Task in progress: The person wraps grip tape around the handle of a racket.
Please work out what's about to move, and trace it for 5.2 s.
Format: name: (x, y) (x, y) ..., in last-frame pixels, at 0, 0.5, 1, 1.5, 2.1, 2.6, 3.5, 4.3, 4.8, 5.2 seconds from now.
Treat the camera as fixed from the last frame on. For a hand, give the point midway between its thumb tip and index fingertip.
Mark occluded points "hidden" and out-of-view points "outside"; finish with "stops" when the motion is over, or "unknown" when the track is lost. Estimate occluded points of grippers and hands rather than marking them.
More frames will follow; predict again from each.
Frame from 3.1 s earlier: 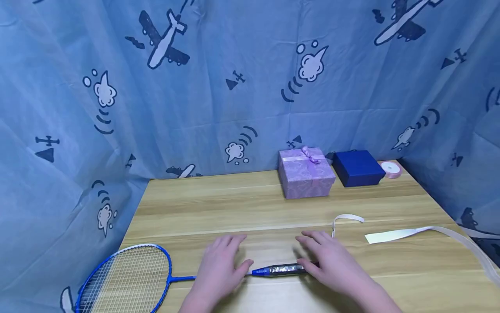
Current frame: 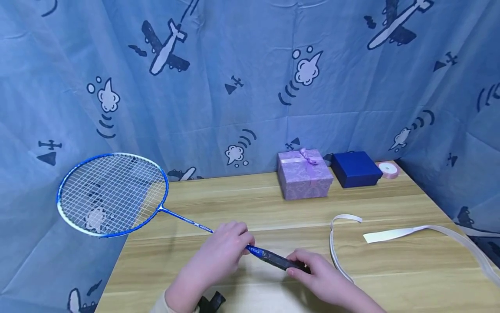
blue badminton racket: (194, 223) (204, 166) (213, 139) (223, 132) (243, 131) (245, 130) (244, 128) (245, 128) (246, 129) (250, 128)
white grip tape strip: (393, 233) (393, 233) (393, 233) (393, 233) (393, 233) (393, 233) (367, 236) (354, 216) (337, 244) (305, 250)
left hand: (260, 249) (232, 204) (266, 205) (272, 204) (277, 210) (275, 211) (271, 210) (272, 209) (272, 209) (275, 211)
right hand: (293, 270) (292, 245) (284, 234) (279, 236) (282, 252) (346, 212) (380, 236) (366, 218) (317, 206) (284, 219)

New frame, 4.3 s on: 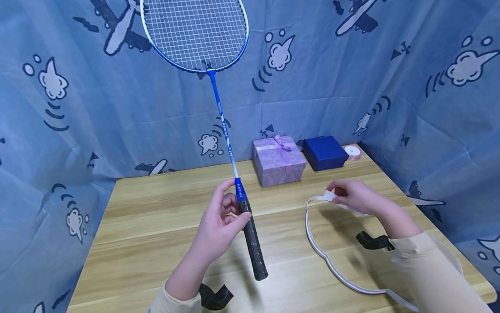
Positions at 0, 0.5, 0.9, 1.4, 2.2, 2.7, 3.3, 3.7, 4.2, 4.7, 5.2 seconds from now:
blue badminton racket: (221, 115) (222, 116) (228, 115) (232, 112) (229, 113) (230, 107) (245, 95) (236, 97) (240, 102) (233, 100) (230, 99)
white grip tape strip: (330, 197) (324, 224) (288, 238) (283, 241) (290, 237) (288, 226) (260, 172) (255, 174) (262, 176) (261, 172) (262, 170)
right hand: (338, 198) (296, 190) (267, 205) (263, 205) (261, 203) (254, 202) (251, 195) (249, 193) (257, 193) (256, 193) (261, 195)

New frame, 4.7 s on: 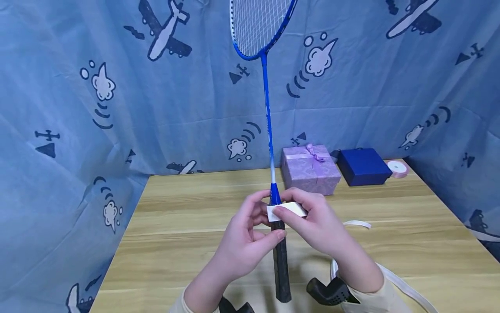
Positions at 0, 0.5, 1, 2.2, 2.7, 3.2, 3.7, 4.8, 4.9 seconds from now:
blue badminton racket: (268, 108) (265, 106) (262, 106) (280, 100) (284, 103) (285, 107) (281, 105) (260, 99) (259, 97)
white grip tape strip: (291, 208) (291, 209) (287, 207) (290, 208) (289, 206) (282, 206) (277, 207) stops
right hand: (284, 208) (289, 211) (286, 207) (282, 202) (281, 203) (289, 212) (294, 209) (284, 205) (283, 205)

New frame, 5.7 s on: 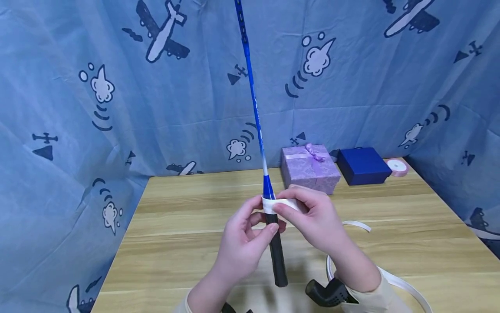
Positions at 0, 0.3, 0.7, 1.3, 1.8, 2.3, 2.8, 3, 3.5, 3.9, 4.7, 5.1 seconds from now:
white grip tape strip: (278, 204) (273, 207) (274, 209) (280, 206) (276, 207) (276, 208) (275, 207) (273, 207) (272, 211) stops

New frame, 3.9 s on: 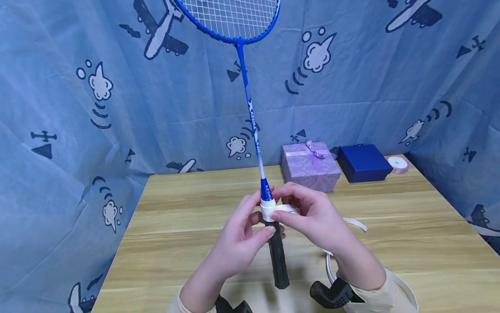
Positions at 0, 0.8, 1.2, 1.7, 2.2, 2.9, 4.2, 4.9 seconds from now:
blue badminton racket: (249, 99) (259, 104) (253, 103) (261, 110) (249, 108) (245, 102) (244, 107) (239, 106)

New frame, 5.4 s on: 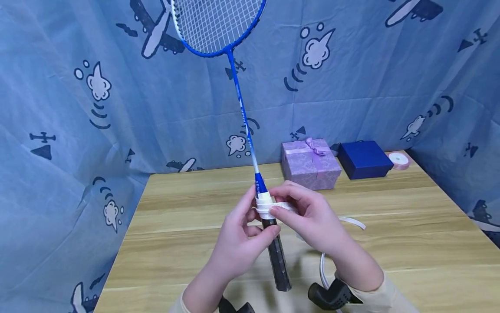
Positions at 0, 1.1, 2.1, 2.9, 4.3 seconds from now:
blue badminton racket: (241, 103) (260, 94) (259, 89) (238, 98) (226, 100)
left hand: (280, 203) (279, 208) (281, 206) (277, 201) (271, 199)

